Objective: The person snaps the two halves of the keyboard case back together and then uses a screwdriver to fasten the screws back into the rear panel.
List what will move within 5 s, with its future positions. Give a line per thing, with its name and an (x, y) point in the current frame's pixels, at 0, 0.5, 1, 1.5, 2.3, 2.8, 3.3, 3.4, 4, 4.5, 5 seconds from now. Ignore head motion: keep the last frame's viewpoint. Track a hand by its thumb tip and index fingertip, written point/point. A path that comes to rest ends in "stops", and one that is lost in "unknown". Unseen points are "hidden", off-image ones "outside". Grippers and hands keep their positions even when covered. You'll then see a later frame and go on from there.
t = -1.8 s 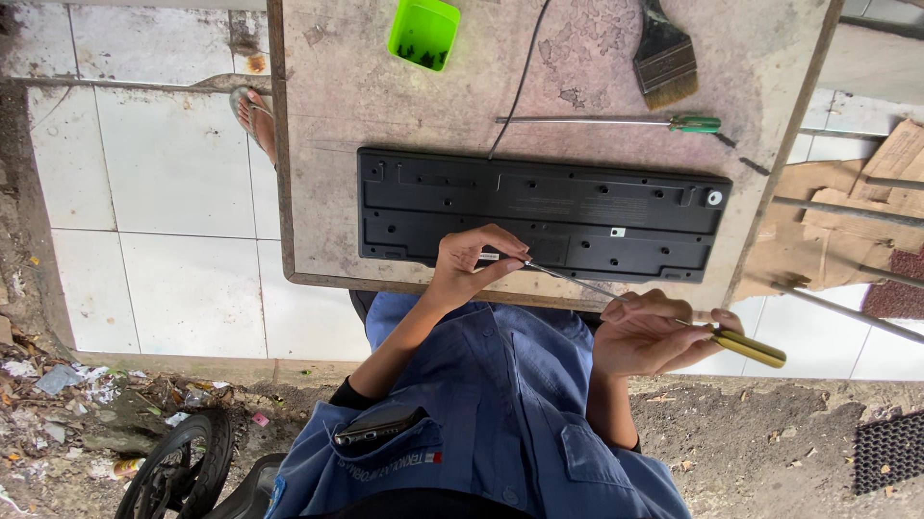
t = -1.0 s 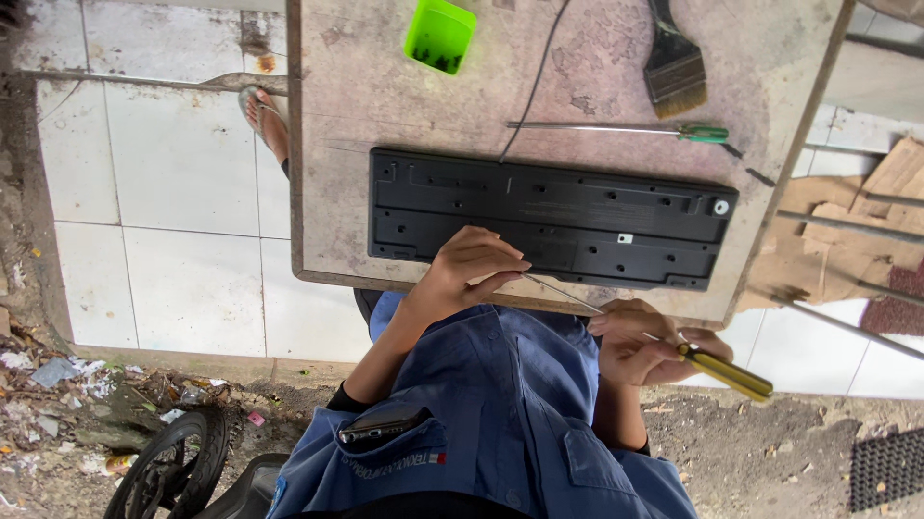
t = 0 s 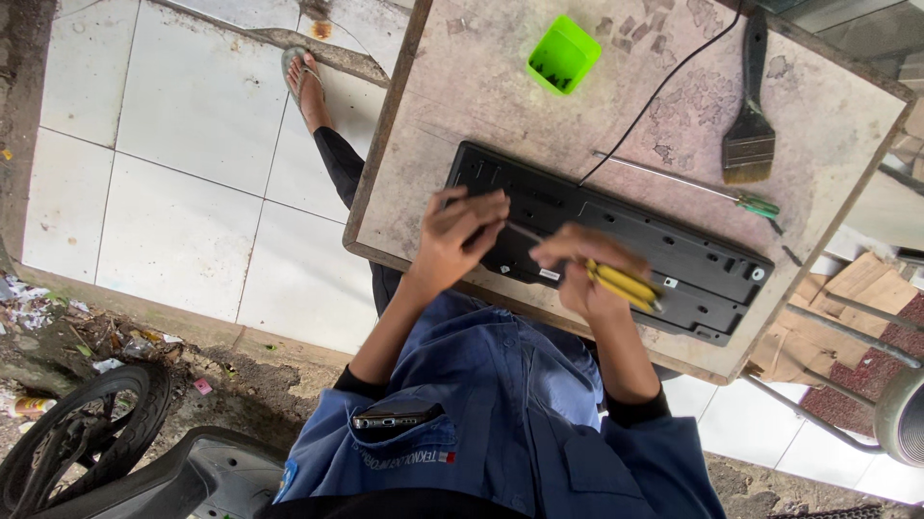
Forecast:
yellow-handled screwdriver: (592, 270) (532, 187) (522, 158) (479, 172) (487, 180) (483, 150) (510, 165) (509, 168) (554, 160) (654, 81) (719, 109)
left hand: (505, 228)/(511, 221) (475, 174)/(477, 148) (476, 180)/(478, 162) (469, 166)/(482, 167) (471, 185)/(476, 186) (492, 197)/(472, 145) (506, 185)/(506, 178) (502, 185)/(534, 160) (464, 168)/(470, 140) (466, 173)/(474, 147) (474, 168)/(476, 139)
right hand: (568, 272)/(539, 262) (509, 184)/(510, 171) (493, 162)/(500, 158) (485, 173)/(441, 146) (411, 198)/(503, 185) (455, 161)/(474, 151) (488, 186)/(473, 149) (517, 172)/(482, 154) (531, 148)/(538, 163) (689, 58)/(668, 79) (778, 95)/(723, 104)

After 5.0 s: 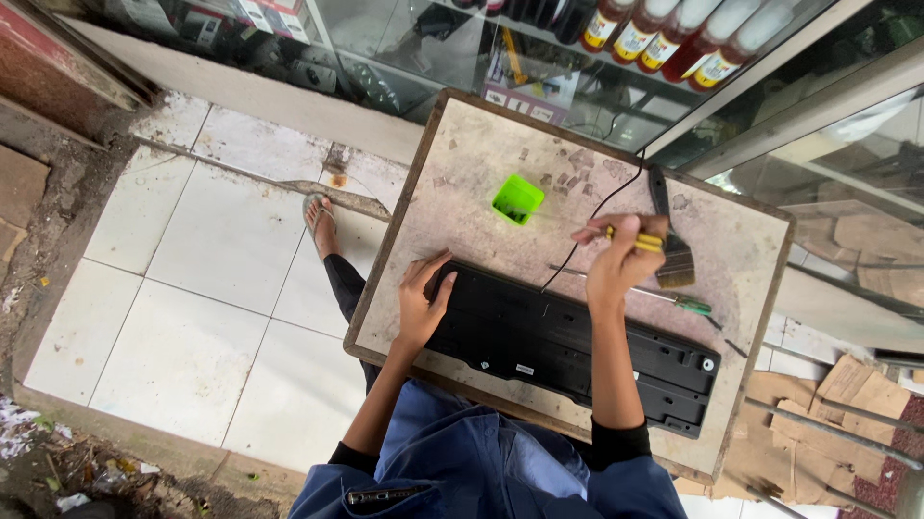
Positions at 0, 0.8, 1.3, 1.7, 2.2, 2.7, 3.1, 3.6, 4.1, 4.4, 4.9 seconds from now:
yellow-handled screwdriver: (606, 231) (608, 311) (606, 320) (601, 325) (598, 324) (566, 326) (493, 317) (462, 320) (462, 322) (445, 313) (439, 317)
left hand: (452, 278)/(453, 256) (484, 281)/(496, 274) (487, 293)/(489, 265) (484, 294)/(491, 270) (485, 295)/(492, 271) (480, 299)/(490, 276) (447, 307)/(447, 282) (449, 319)/(442, 294) (450, 320)/(441, 295) (445, 321)/(449, 307) (441, 314)/(452, 321)
right hand: (635, 221)/(610, 228) (668, 315)/(635, 313) (663, 328)/(630, 326) (656, 331)/(626, 329) (652, 331)/(623, 329) (561, 335)/(574, 324) (480, 329)/(492, 312) (450, 333)/(456, 312) (452, 332)/(456, 315) (429, 321)/(447, 308) (428, 333)/(401, 298)

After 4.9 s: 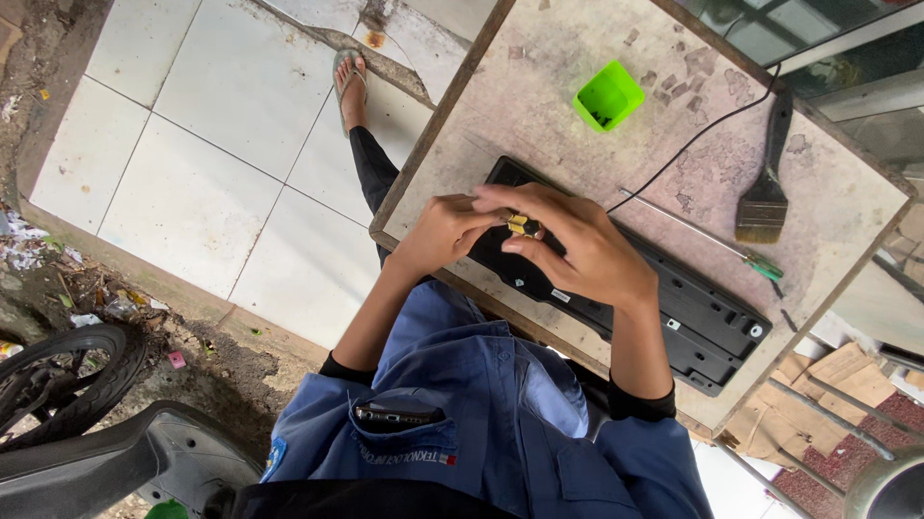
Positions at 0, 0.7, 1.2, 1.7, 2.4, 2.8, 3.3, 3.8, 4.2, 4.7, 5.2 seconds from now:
yellow-handled screwdriver: (520, 225) (510, 264) (472, 317) (573, 156) (511, 306) (476, 318) (481, 315) (599, 407) (603, 391) (605, 345) (626, 341)
left hand: (496, 219)/(505, 230) (488, 226)/(497, 218) (489, 227)/(492, 219) (491, 225)/(497, 217) (486, 224)/(489, 221) (487, 224)/(491, 233) (493, 227)/(497, 224) (510, 217)/(516, 215) (482, 250)/(486, 240) stops
right hand: (500, 242)/(478, 190) (526, 269)/(498, 273) (451, 379)/(457, 366) (575, 140)/(599, 128) (529, 204)/(493, 195) (480, 247)/(499, 229) (502, 254)/(505, 262) (657, 325)/(654, 329) (608, 403)/(589, 408) (605, 370)/(614, 354) (615, 345)/(596, 339)

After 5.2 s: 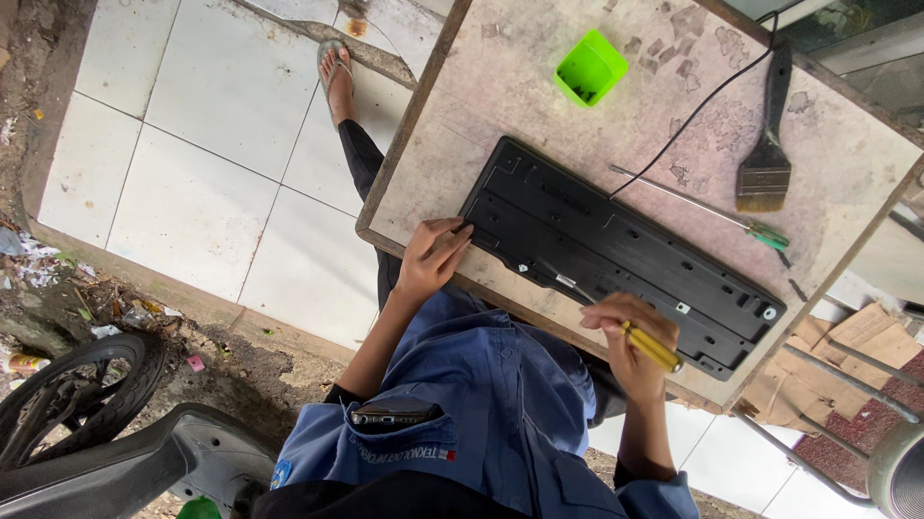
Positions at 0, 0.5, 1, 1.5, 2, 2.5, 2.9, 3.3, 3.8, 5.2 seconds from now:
yellow-handled screwdriver: (618, 323) (543, 257) (532, 248) (498, 251) (489, 250) (479, 248) (495, 270) (513, 278) (473, 287) (740, 104)
left hand: (465, 244)/(474, 234) (466, 239)/(471, 229) (465, 238)/(470, 226) (472, 242)/(476, 223) (475, 237)/(479, 236) (483, 252)/(486, 239) (494, 275)/(502, 251) (489, 270)/(496, 282) (501, 298)/(496, 260) (491, 175)/(490, 163)
right hand: (606, 328)/(589, 322) (530, 265)/(511, 260) (515, 252)/(503, 254) (475, 238)/(476, 247) (486, 266)/(459, 261) (461, 232)/(488, 253) (469, 277)/(478, 272) (494, 265)/(509, 280) (462, 288)/(468, 280) (796, 98)/(729, 112)

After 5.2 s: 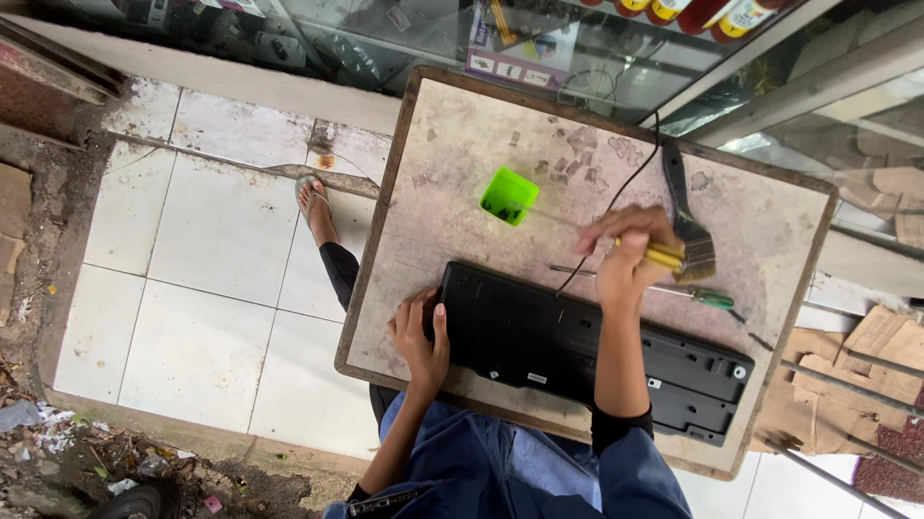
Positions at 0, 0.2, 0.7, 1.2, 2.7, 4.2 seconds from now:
yellow-handled screwdriver: (614, 241) (601, 227) (603, 232) (655, 332) (578, 432) (513, 408)
left hand: (438, 309)/(438, 297) (441, 311)/(439, 297) (440, 310)/(438, 296) (463, 334)/(432, 298) (480, 346)/(492, 326) (439, 355)/(439, 335)
right hand: (649, 239)/(611, 242) (607, 219)/(589, 232) (612, 223)/(592, 234) (717, 345)/(651, 329) (623, 483)/(590, 445) (526, 418)/(518, 408)

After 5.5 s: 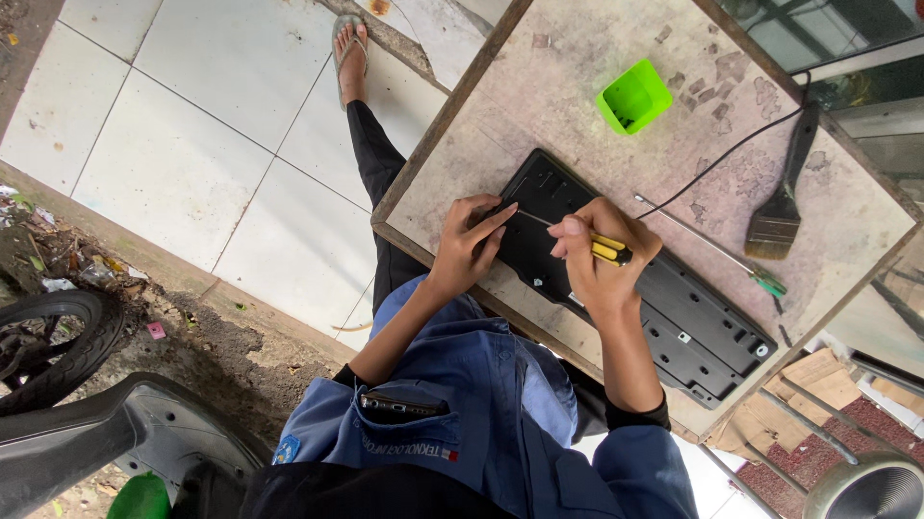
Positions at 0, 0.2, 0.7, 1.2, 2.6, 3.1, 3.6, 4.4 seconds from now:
yellow-handled screwdriver: (586, 241) (580, 242) (581, 234) (564, 212) (563, 225) (654, 209) (738, 195) (783, 160)
left hand: (500, 231)/(516, 208) (502, 231)/(517, 210) (496, 224)/(511, 202) (528, 215)/(539, 212) (533, 224)/(531, 215) (544, 224)/(537, 235) (548, 242)/(547, 191) (562, 317)/(640, 250)
right hand: (573, 214)/(565, 247) (569, 220)/(563, 256) (566, 203)/(558, 242) (507, 246)/(514, 190) (533, 200)/(570, 224) (560, 247)/(547, 242) (726, 166)/(689, 182) (796, 137)/(745, 152)

